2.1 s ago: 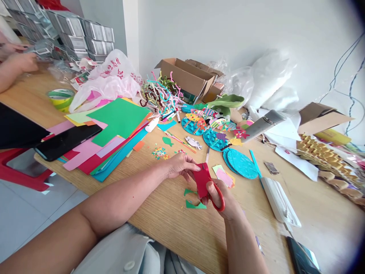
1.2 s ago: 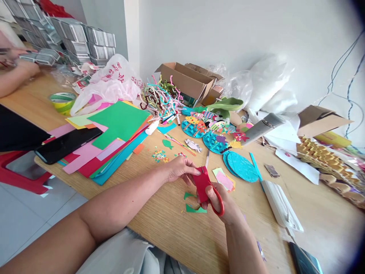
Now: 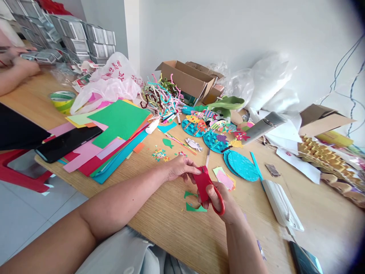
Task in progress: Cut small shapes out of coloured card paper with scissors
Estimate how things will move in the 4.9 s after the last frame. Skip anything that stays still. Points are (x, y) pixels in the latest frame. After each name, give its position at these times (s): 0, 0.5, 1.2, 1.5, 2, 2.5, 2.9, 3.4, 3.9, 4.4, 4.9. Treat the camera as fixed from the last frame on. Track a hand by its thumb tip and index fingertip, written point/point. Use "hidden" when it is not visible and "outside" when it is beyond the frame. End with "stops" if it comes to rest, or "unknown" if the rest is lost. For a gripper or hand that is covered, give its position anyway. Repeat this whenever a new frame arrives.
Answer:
small red card piece: (203, 183) (203, 183) (203, 183) (203, 183) (201, 184) (201, 185) (200, 185) (197, 185) (197, 184) (193, 183) (193, 183)

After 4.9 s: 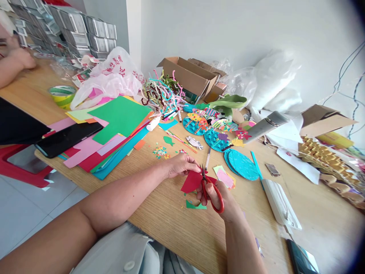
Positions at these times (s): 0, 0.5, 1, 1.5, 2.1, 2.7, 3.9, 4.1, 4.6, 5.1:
red-handled scissors: (210, 190) (210, 189) (209, 189) (209, 189) (209, 189) (209, 189) (209, 191) (209, 191) (211, 191) (216, 185)
small red card piece: (193, 181) (196, 182) (191, 180) (190, 180) (190, 179) (188, 177) (186, 177) (186, 177) (186, 176) (203, 161)
left hand: (203, 171)/(200, 172) (204, 172)/(200, 173) (203, 172)/(200, 172) (202, 173)/(200, 173) (203, 173)/(200, 172) (203, 172)/(201, 173) (202, 176)/(200, 176) (202, 176)/(199, 177) (201, 175)/(198, 174) (199, 152)/(201, 163)
right hand: (206, 184)/(200, 194) (207, 183)/(202, 196) (205, 185)/(200, 197) (203, 186)/(201, 195) (203, 184)/(201, 197) (203, 185)/(200, 193) (202, 189)/(204, 201) (202, 190)/(203, 199) (202, 190)/(207, 202) (212, 176)/(206, 191)

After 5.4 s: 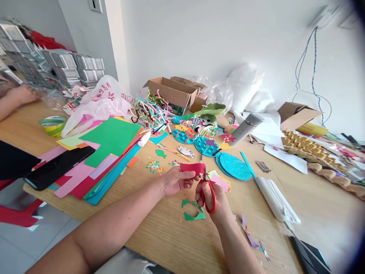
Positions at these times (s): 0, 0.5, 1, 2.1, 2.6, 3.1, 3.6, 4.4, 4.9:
red-handled scissors: (208, 190) (204, 190) (201, 192) stops
left hand: (196, 173)/(199, 173) (197, 173)/(198, 176) (197, 173)/(195, 176) stops
right hand: (200, 181)/(197, 195) (193, 183)/(194, 196) (190, 185)/(191, 196) (191, 185)/(190, 195) (190, 185)/(190, 196) stops

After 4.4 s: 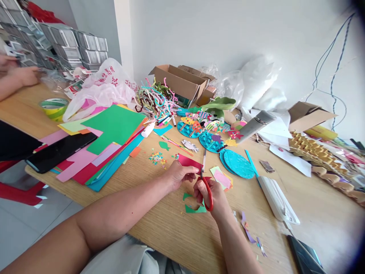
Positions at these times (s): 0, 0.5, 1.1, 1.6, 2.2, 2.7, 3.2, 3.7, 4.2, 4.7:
small red card piece: (190, 162) (191, 162) (192, 160) (192, 160) (193, 159) (194, 159) (195, 160) stops

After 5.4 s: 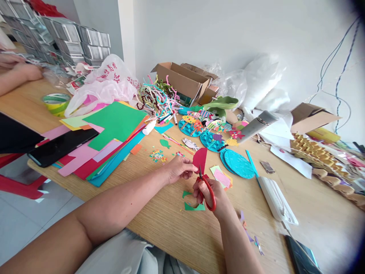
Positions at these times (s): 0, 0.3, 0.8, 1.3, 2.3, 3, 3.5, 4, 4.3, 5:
small red card piece: (200, 159) (200, 159) (201, 160) (201, 160) (201, 160) (202, 160) (196, 162) (196, 166) (196, 168) (195, 170)
left hand: (199, 170)/(196, 171) (199, 169)/(197, 171) (199, 168)/(196, 170) (199, 169)/(195, 171) (199, 169)/(195, 171) (200, 168)/(196, 170) (196, 162)/(192, 162) (199, 169)/(195, 163) (198, 159)/(195, 164) (201, 170)/(197, 171)
right hand: (195, 182)/(196, 192) (196, 182)/(196, 192) (195, 182)/(196, 192) (195, 182)/(195, 192) (194, 183)/(196, 192) (194, 182)/(197, 192) (197, 183)/(196, 196) (206, 179)/(198, 194) (205, 179)/(198, 193) (202, 180)/(198, 195)

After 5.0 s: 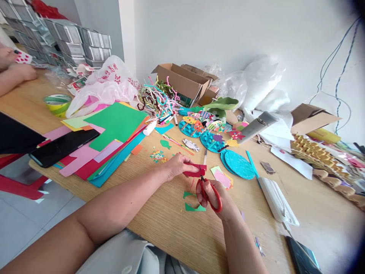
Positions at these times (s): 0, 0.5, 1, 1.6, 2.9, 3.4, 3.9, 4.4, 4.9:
left hand: (201, 171)/(198, 171) (201, 172)/(199, 172) (201, 172)/(198, 172) (202, 172)/(199, 173) (202, 172)/(200, 172) (202, 172)/(199, 172) (200, 171)/(196, 169) (197, 167)/(194, 164) (201, 169)/(202, 169)

